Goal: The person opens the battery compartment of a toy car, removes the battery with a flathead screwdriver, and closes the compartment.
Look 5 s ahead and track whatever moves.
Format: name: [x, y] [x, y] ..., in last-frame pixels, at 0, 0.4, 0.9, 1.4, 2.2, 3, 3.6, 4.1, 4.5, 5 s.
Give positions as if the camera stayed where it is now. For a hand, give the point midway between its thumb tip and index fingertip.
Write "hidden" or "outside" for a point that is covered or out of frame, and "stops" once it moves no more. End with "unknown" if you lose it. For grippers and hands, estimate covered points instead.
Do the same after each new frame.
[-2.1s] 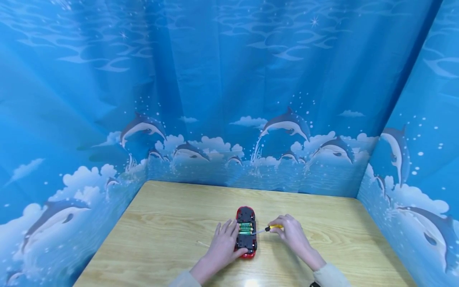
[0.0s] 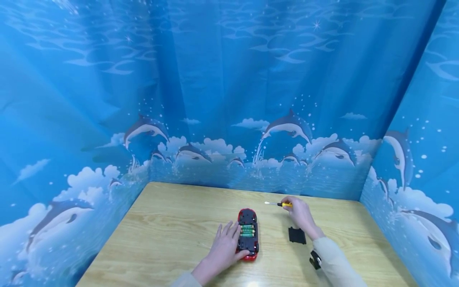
right hand: [282, 205] [282, 207] [282, 210] [282, 207] [271, 205] [257, 218] [252, 225] [251, 225] stops

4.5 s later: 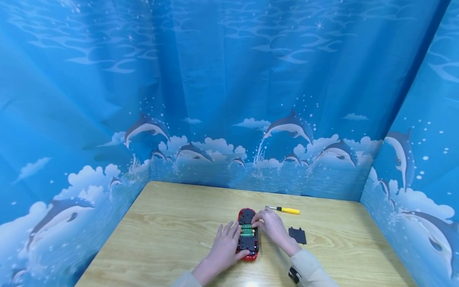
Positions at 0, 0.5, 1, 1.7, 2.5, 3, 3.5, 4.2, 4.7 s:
green AA battery: [247, 226] [247, 227] [248, 225] [256, 218] [276, 210] [294, 208] [312, 213] [315, 225] [314, 228]
right hand: [252, 225] [249, 227] [249, 225] [256, 218] [275, 210] [294, 206] [312, 212] [317, 224] [315, 225]

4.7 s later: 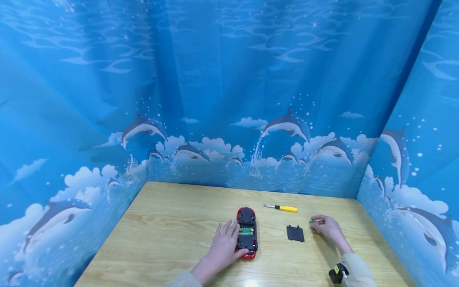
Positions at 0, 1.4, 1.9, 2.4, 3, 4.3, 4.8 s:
green AA battery: [247, 230] [247, 230] [247, 230] [247, 230] [247, 230] [254, 220] [264, 216]
right hand: [313, 222] [277, 207] [254, 216] [246, 226] [245, 231] [250, 219] [261, 211]

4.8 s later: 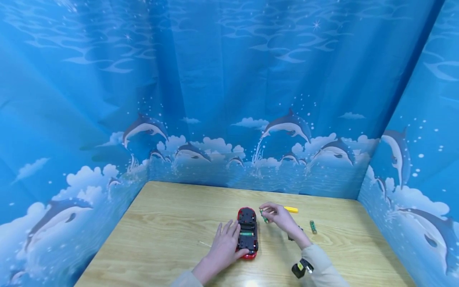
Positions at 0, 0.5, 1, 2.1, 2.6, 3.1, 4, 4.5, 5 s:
green AA battery: [265, 216] [278, 211] [298, 209] [326, 228] stops
right hand: [261, 211] [276, 205] [296, 203] [324, 223] [324, 222] [327, 217] [301, 209] [284, 209] [261, 214]

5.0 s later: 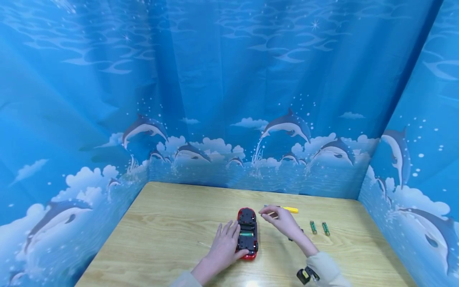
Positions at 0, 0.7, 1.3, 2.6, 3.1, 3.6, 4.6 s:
green AA battery: [247, 234] [247, 234] [246, 234] [249, 227] [261, 219] [275, 214] [322, 214]
right hand: [261, 214] [245, 229] [244, 235] [246, 230] [257, 216] [273, 209] [321, 209]

